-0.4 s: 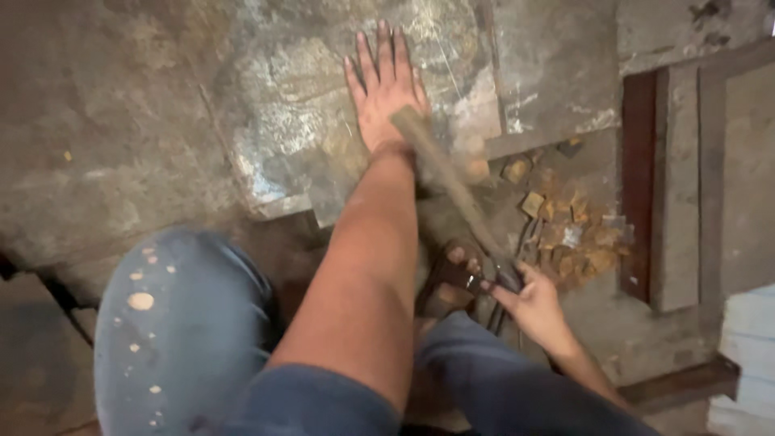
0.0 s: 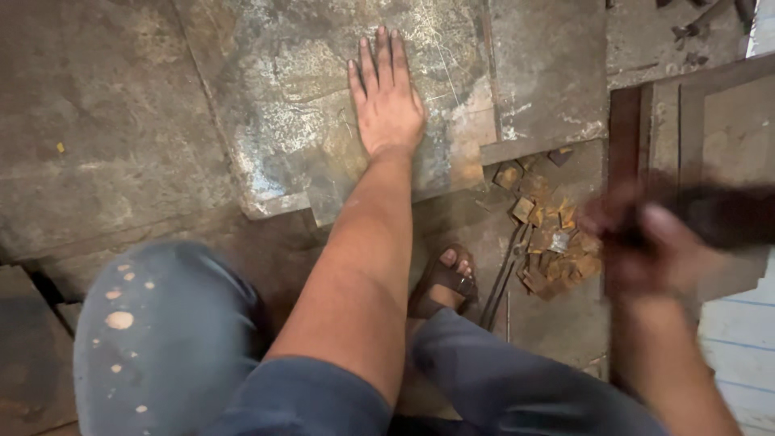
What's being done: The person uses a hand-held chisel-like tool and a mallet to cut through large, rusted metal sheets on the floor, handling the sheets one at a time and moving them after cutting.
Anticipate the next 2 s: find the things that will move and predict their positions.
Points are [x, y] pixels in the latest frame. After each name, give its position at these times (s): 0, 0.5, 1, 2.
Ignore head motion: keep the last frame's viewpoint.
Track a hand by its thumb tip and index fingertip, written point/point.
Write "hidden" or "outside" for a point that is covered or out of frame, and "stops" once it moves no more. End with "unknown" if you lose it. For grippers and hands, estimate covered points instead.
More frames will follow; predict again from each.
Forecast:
long dark flat striking bar: [721, 216] [538, 200] [521, 252] [687, 225]
left hand: [405, 89]/[391, 30] [412, 88]/[396, 36] [471, 120]/[474, 64] [438, 145]/[429, 92]
right hand: [641, 216]/[624, 209] [515, 280]/[507, 286] [496, 310]/[492, 311] [646, 265]/[610, 249]

